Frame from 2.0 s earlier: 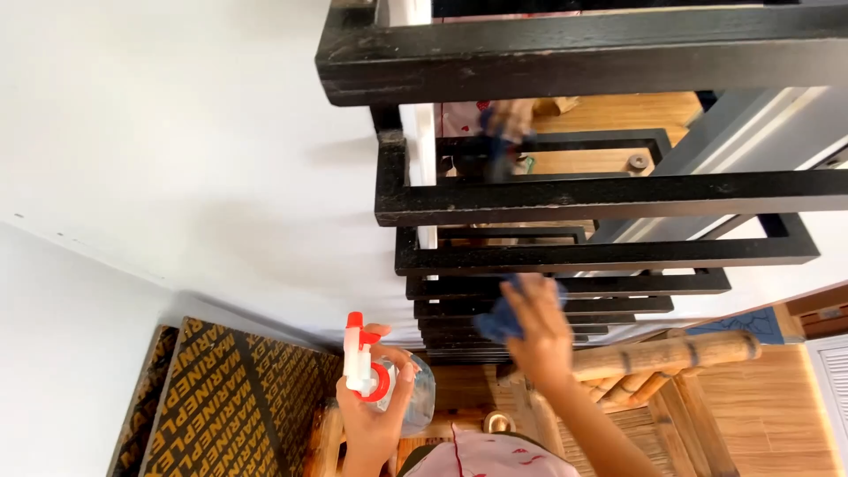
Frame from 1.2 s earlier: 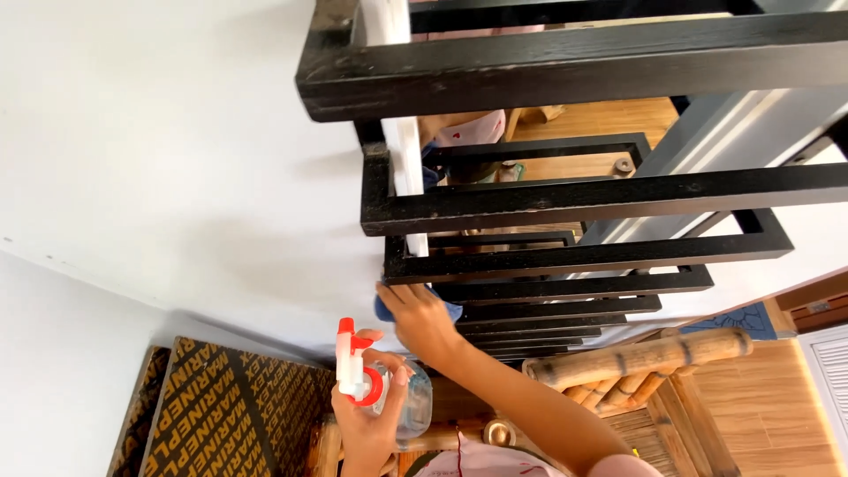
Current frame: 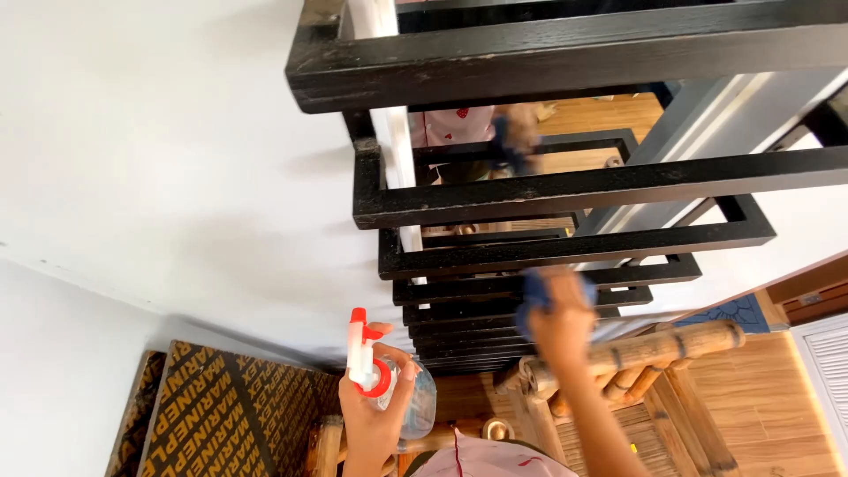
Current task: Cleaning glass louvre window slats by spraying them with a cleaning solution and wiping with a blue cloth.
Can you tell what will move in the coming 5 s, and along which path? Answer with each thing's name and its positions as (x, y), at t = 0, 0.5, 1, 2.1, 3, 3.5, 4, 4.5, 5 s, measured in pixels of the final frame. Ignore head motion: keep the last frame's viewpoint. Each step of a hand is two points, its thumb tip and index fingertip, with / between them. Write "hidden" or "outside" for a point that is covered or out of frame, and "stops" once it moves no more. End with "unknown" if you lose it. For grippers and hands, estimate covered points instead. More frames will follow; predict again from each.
clear spray bottle with red and white trigger: (388, 382) (417, 359) (427, 360) (485, 353) (477, 363) (485, 364) (491, 362) (428, 382) (391, 395)
blue cloth: (550, 299) (561, 300) (466, 300) (678, 282) (688, 293) (679, 283) (534, 298) (607, 290) (500, 304)
left hand: (411, 365)/(388, 327) (442, 344)/(421, 303) (452, 346)/(431, 308) (516, 345)/(504, 305) (508, 355)/(493, 313) (515, 356)/(502, 314) (523, 355)/(511, 310) (457, 371)/(439, 328) (421, 380)/(400, 338)
right hand: (543, 295)/(535, 267) (555, 299)/(549, 269) (468, 307)/(466, 275) (690, 276)/(682, 246) (706, 280)/(693, 249) (693, 264)/(682, 239) (558, 308)/(542, 272) (610, 298)/(599, 262) (511, 310)/(488, 282)

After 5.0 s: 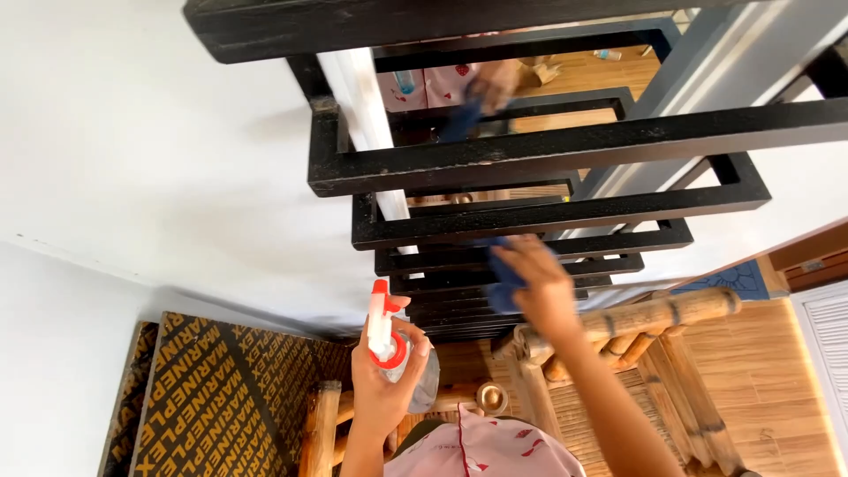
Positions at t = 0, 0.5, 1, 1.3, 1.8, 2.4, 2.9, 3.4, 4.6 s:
clear spray bottle with red and white trigger: (395, 355) (384, 360) (370, 366) (372, 366) (407, 357) (437, 339) (500, 330) (502, 333) (462, 320)
blue cloth: (510, 274) (427, 273) (404, 271) (408, 272) (415, 267) (625, 265) (593, 280) (675, 280) outside
left hand: (426, 342)/(406, 301) (411, 345)/(389, 306) (399, 351)/(375, 309) (400, 352)/(377, 309) (437, 348)/(421, 306) (468, 334)/(454, 291) (537, 333)/(530, 285) (537, 333)/(529, 286) (496, 320)/(486, 270)
right hand: (521, 281)/(499, 251) (419, 286)/(398, 257) (406, 283)/(377, 254) (417, 283)/(382, 256) (418, 284)/(389, 250) (634, 272)/(620, 229) (616, 283)/(604, 238) (708, 267)/(700, 233) outside

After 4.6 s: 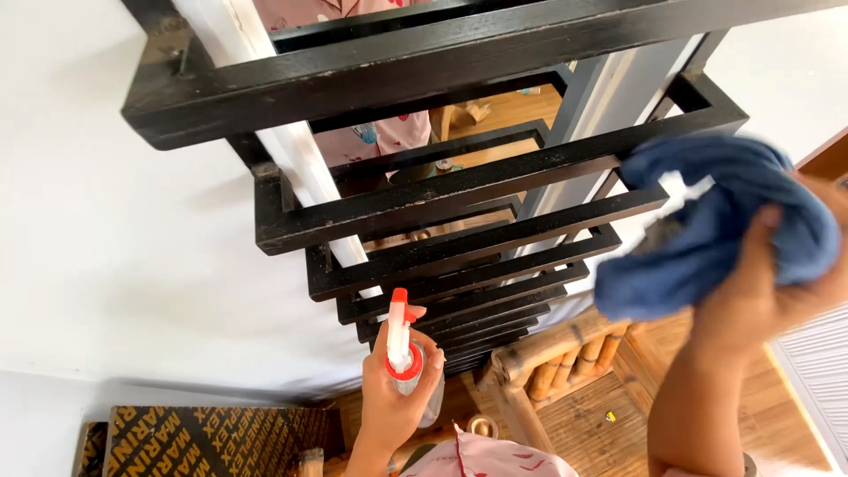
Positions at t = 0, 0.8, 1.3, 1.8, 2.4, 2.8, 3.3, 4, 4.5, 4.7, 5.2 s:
clear spray bottle with red and white trigger: (408, 363) (361, 375) (350, 381) (356, 366) (419, 330) (388, 367) (319, 422) (304, 438) (304, 437) (316, 430) (329, 419)
blue cloth: (709, 225) (431, 229) (458, 219) (438, 224) (572, 191) (550, 188) (285, 245) (316, 250) (279, 267) (266, 255) (450, 206)
left hand: (440, 354)/(421, 308) (393, 362)/(370, 317) (379, 364)/(354, 320) (389, 351)/(371, 312) (456, 320)/(438, 283) (430, 356)/(411, 311) (355, 399)/(323, 348) (340, 411)/(304, 367) (335, 413)/(296, 364) (349, 406)/(313, 355) (361, 396)/(328, 350)
right hand: (738, 196)/(756, 180) (414, 214)/(418, 168) (452, 188)/(451, 162) (425, 193)/(423, 165) (589, 147)/(585, 125) (551, 144)/(552, 129) (288, 249)/(252, 197) (301, 264)/(265, 235) (293, 268)/(231, 227) (273, 247)/(219, 203) (422, 228)/(405, 196)

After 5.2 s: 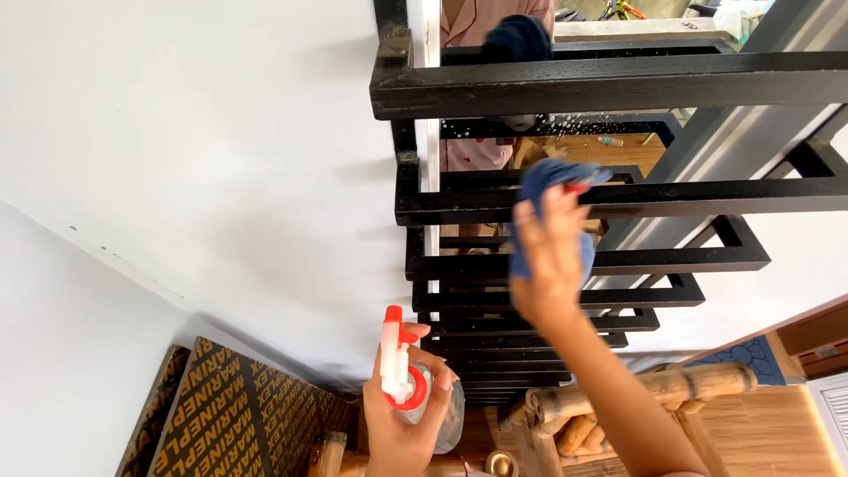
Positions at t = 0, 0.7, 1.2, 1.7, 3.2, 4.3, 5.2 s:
clear spray bottle with red and white trigger: (415, 390) (409, 392) (439, 382) (503, 370) (499, 379) (479, 375) (437, 371)
blue cloth: (554, 223) (504, 233) (660, 227) (628, 231) (843, 229) (607, 190) (536, 169)
left hand: (445, 376)/(424, 327) (438, 380)/(418, 343) (467, 367)/(444, 321) (533, 368)/(521, 319) (526, 374)/(510, 330) (513, 366)/(497, 320) (464, 365)/(451, 315)
right hand: (519, 240)/(517, 206) (496, 259)/(480, 221) (653, 252)/(679, 197) (656, 243)/(660, 206) outside (672, 154)/(669, 147) (498, 185)/(475, 171)

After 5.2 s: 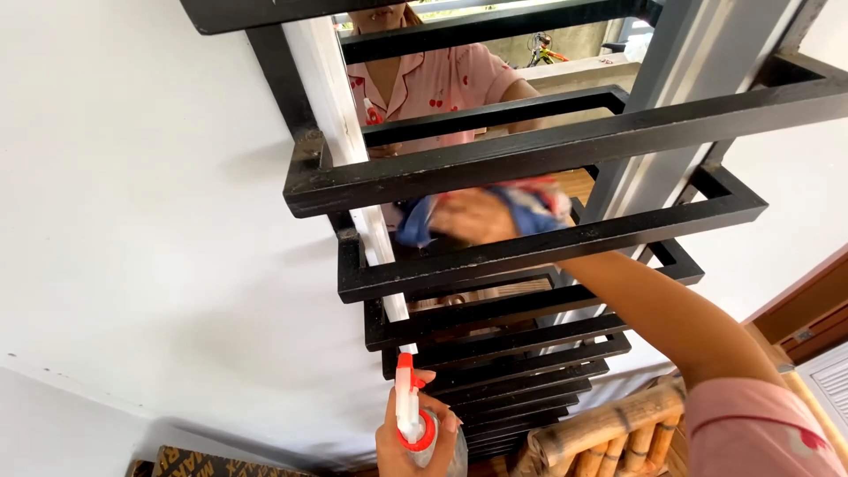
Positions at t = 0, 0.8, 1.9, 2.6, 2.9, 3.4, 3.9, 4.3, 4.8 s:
clear spray bottle with red and white trigger: (421, 428) (412, 425) (397, 435) (416, 427) (415, 424) (432, 409) (471, 406) (493, 406) (470, 422)
blue cloth: (490, 212) (445, 120) (463, 96) (551, 130) (611, 78) (456, 150) (649, 145) (621, 216) (559, 164)
left hand: (448, 417)/(428, 367) (439, 415)/(422, 368) (425, 420)/(401, 377) (445, 413)/(424, 371) (441, 411)/(422, 369) (460, 398)/(435, 355) (502, 399)/(477, 352) (524, 399)/(505, 352) (500, 414)/(476, 365)
right hand: (458, 231)/(435, 221) (398, 128)/(392, 100) (425, 134)/(412, 101) (538, 140)/(534, 117) (588, 80)/(608, 43) (464, 150)/(458, 128) (639, 136)/(666, 102) (613, 206)/(611, 171) (520, 156)/(503, 130)

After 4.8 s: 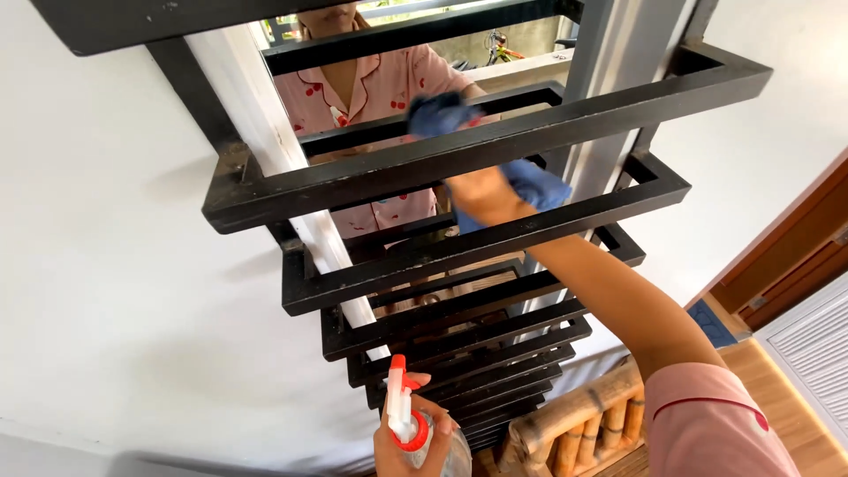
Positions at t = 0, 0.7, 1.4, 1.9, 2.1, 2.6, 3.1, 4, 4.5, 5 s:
clear spray bottle with red and white trigger: (417, 429) (417, 420) (414, 422) (379, 454) (386, 458) (396, 467) (411, 451) (388, 444) (395, 441) (408, 387)
blue cloth: (488, 166) (568, 140) (427, 176) (518, 191) (457, 250) (444, 316) (450, 216) (393, 308) (431, 226) (449, 255)
left hand: (447, 417)/(423, 370) (446, 410)/(425, 366) (443, 413)/(422, 366) (407, 436)/(383, 395) (411, 442)/(391, 396) (425, 453)/(405, 406) (438, 443)/(416, 398) (410, 433)/(385, 394) (419, 427)/(395, 387) (427, 374)/(416, 364)
right hand: (451, 161)/(429, 136) (528, 126)/(546, 94) (405, 188)/(378, 173) (509, 185)/(493, 142) (476, 257)/(437, 242) (444, 343)/(407, 348) (454, 223)/(467, 212) (426, 299)/(408, 292) (437, 228)/(422, 205) (457, 260)/(445, 247)

